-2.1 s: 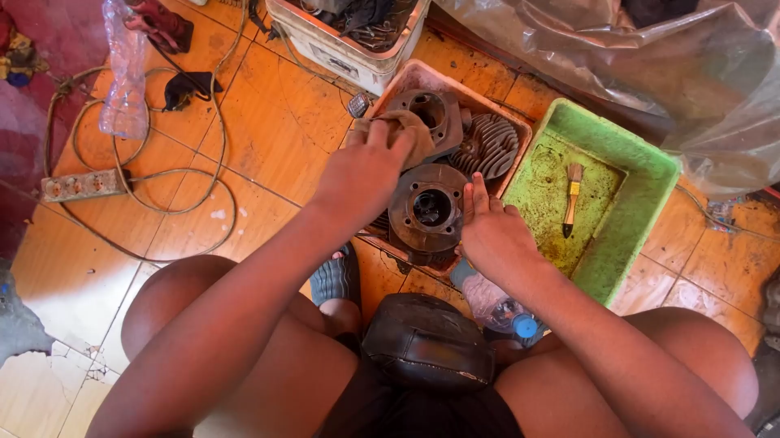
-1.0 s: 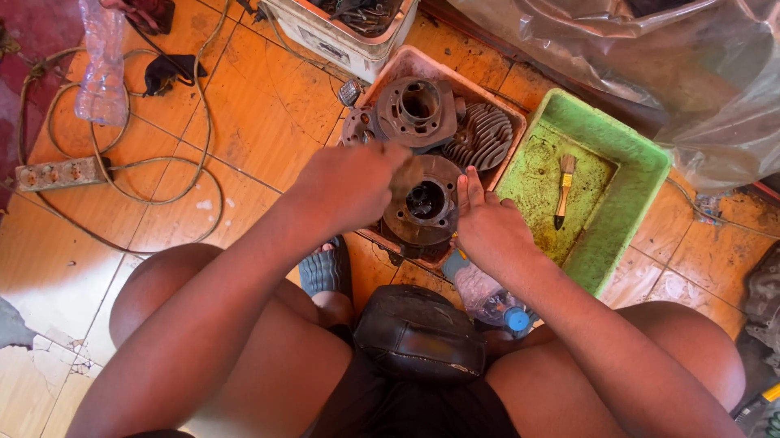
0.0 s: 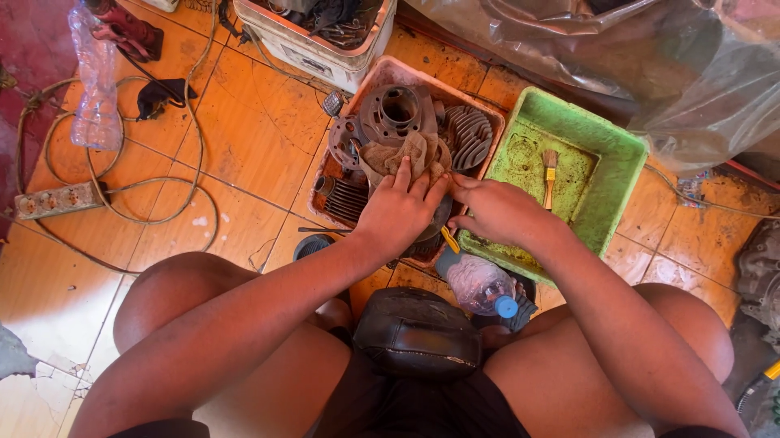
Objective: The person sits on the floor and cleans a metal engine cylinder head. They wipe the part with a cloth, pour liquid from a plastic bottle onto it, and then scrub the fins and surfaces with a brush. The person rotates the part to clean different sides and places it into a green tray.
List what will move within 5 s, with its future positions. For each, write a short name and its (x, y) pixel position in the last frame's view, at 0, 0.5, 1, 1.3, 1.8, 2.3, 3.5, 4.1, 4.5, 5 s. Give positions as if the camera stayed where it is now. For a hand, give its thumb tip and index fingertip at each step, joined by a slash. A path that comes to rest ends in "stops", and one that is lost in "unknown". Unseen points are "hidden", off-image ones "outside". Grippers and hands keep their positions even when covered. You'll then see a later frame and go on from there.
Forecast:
brown cloth rag: (407, 158) (417, 163) (419, 160) (419, 165) (415, 162) (404, 151) (355, 202) (317, 139) (305, 91) (353, 136)
dark finned engine cylinder with round face: (427, 207) (425, 205) (421, 187) (415, 179) (416, 177) (406, 171) (401, 171) stops
left hand: (417, 202)/(444, 171) (421, 208)/(449, 188) (419, 209)/(443, 203) (407, 219)/(436, 206) (397, 220)/(423, 210) (394, 228)/(418, 217) (342, 210)/(348, 205) (310, 119)/(312, 93) (284, 82)/(292, 60) (346, 146)/(354, 127)
right hand: (449, 220)/(455, 189) (459, 209)/(460, 161) (465, 219)/(469, 163) (470, 221)/(480, 171) (468, 229)/(481, 180) (436, 207)/(429, 171) (428, 205)/(411, 183) stops

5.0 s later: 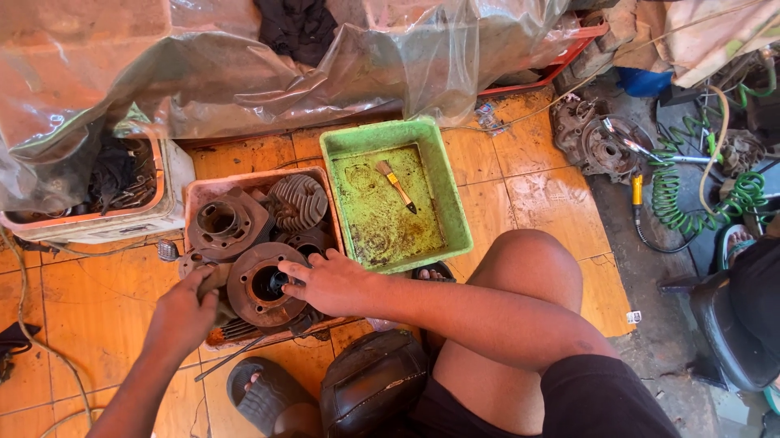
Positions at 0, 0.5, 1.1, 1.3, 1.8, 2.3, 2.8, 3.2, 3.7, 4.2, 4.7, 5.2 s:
brown cloth rag: (214, 282) (211, 267) (232, 237) (231, 238) (222, 252) (213, 268) (247, 326) (244, 323) (198, 247) (256, 211) (274, 218) (282, 210)
dark finned engine cylinder with round face: (268, 285) (272, 275) (284, 266) (284, 267) (284, 273) (282, 275) (281, 271) (285, 269) (280, 271) (276, 270) (276, 273) (272, 275)
left hand: (213, 295)/(212, 273) (214, 286)/(220, 274) (223, 256)/(236, 229) (225, 267)/(240, 238) (220, 283)/(229, 256) (212, 297)/(224, 271) (262, 348)/(279, 338) (233, 349)/(255, 337) (176, 258)/(180, 230) (238, 239)/(257, 211) (258, 239)/(277, 220) (271, 226)/(270, 185)

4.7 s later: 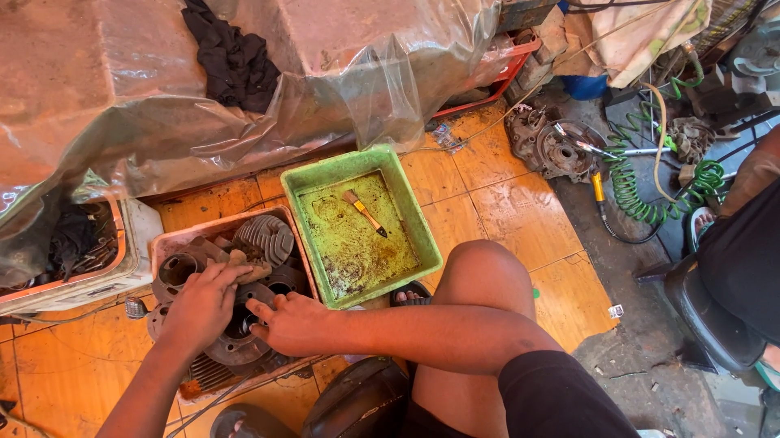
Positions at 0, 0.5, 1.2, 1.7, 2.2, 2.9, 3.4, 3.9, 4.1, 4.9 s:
brown cloth rag: (244, 266) (250, 258) (240, 276) (224, 296) (225, 314) (243, 347) (244, 358) (282, 406) (276, 370) (273, 317)
dark finned engine cylinder with round face: (244, 325) (240, 328) (255, 345) (255, 345) (255, 345) (245, 316) (243, 316) (247, 321) (249, 311) (244, 314)
left hand: (229, 290)/(247, 268) (240, 275)/(235, 235) (241, 309)/(262, 292) (232, 337)/(243, 323) (258, 380)/(251, 357) (221, 322)/(230, 300) (229, 317)/(233, 303) (244, 331)/(236, 315) (252, 343)/(240, 336) (184, 348)/(177, 345)
right hand: (279, 336)/(263, 322) (283, 338)/(259, 326) (276, 319)/(279, 299) (277, 327)/(238, 292) (281, 365)/(224, 315) (273, 337)/(248, 328) (269, 342)/(247, 338) (310, 394)/(291, 392) (281, 367)/(293, 367) (293, 334)/(276, 321)

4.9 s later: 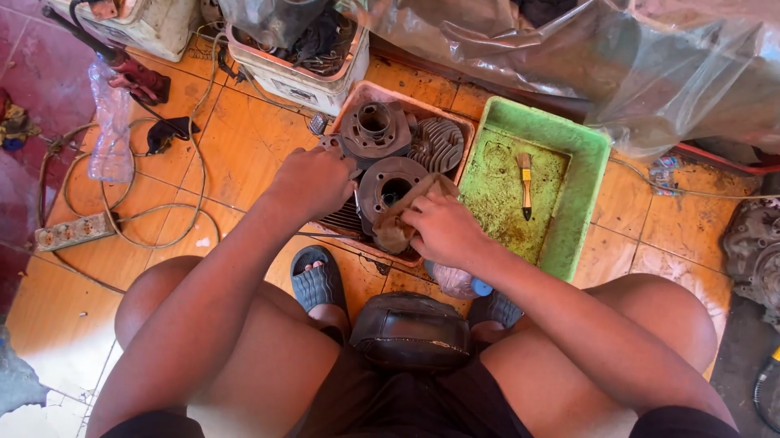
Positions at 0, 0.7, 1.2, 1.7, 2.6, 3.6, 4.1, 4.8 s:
brown cloth rag: (409, 213) (395, 216) (395, 236) (405, 238) hidden (402, 243) (404, 242) (381, 227)
dark finned engine cylinder with round face: (392, 192) (388, 189) (394, 185) (396, 186) (403, 193) (422, 187) (425, 191) (440, 208)
left hand: (348, 181)/(341, 175) (363, 187)/(378, 182) (378, 204)/(375, 205) (378, 208)/(372, 206) (418, 181)/(384, 202) (419, 203)/(418, 194) (418, 237)/(388, 218) (407, 236)/(421, 194)
right hand: (413, 238)/(408, 218) (398, 230)/(379, 212) (372, 237)/(363, 234) (405, 247)/(387, 229) (365, 218)/(369, 227) (416, 256)/(424, 242) (415, 253)/(421, 245) (404, 261)/(424, 273)

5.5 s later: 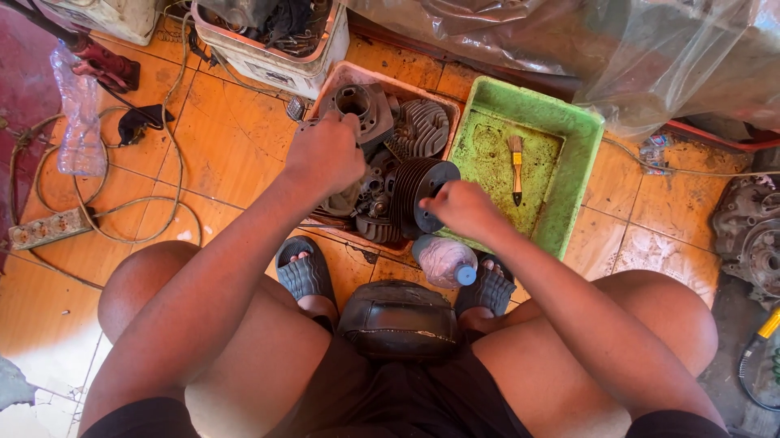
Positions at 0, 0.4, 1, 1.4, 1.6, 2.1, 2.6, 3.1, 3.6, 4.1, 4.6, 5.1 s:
brown cloth rag: (341, 198) (346, 197) (346, 181) (346, 170) stops
dark finned engine cylinder with round face: (423, 196) (429, 191) (426, 186) (447, 177) (478, 165) (525, 199) (487, 208) (472, 215) (474, 220) (467, 215) stops
left hand: (350, 147)/(350, 137) (353, 164)/(336, 148) (366, 164)/(352, 149) (396, 173)/(391, 165) (428, 163)/(424, 166) (478, 197)/(470, 205) (469, 213)/(465, 214) (466, 220)/(458, 226) (442, 236)/(461, 230) (449, 229)/(456, 228) (454, 220)/(450, 223) (452, 225)/(451, 230)
right hand: (419, 204)/(436, 213) (402, 204)/(431, 200) (408, 192)/(427, 188) (450, 163)/(465, 176) (483, 151)/(496, 167) (547, 166)/(545, 177) (495, 174)/(509, 191) (487, 190)/(489, 215) (492, 196)/(488, 215) (478, 189)/(476, 195) (472, 189)/(481, 200) (466, 199)/(477, 198)

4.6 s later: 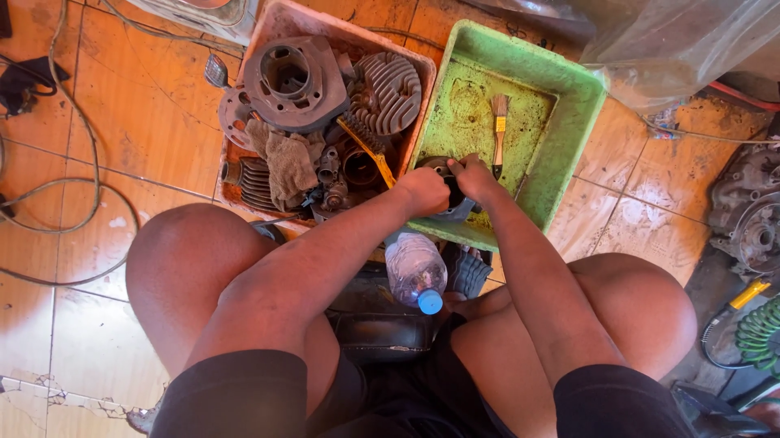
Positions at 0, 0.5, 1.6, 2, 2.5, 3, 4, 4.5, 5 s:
brown cloth rag: (289, 164) (289, 164) (304, 156) (359, 221) (501, 273) (511, 112) (250, 169) (243, 161) (243, 161)
left hand: (428, 195)/(423, 198) (426, 201)/(424, 205) (317, 170)/(303, 124) (365, 90)/(370, 147) (554, 206)/(563, 59) (451, 110)/(510, 55) (229, 146)/(229, 130) (370, 126)/(358, 123) (376, 132)/(377, 88)
right hand: (449, 158)/(460, 166) (442, 169)/(455, 164) (394, 137)/(405, 106) (354, 172)/(385, 73) (580, 171)/(434, 70) outside (273, 80)/(314, 93) outside (524, 75)/(529, 91)

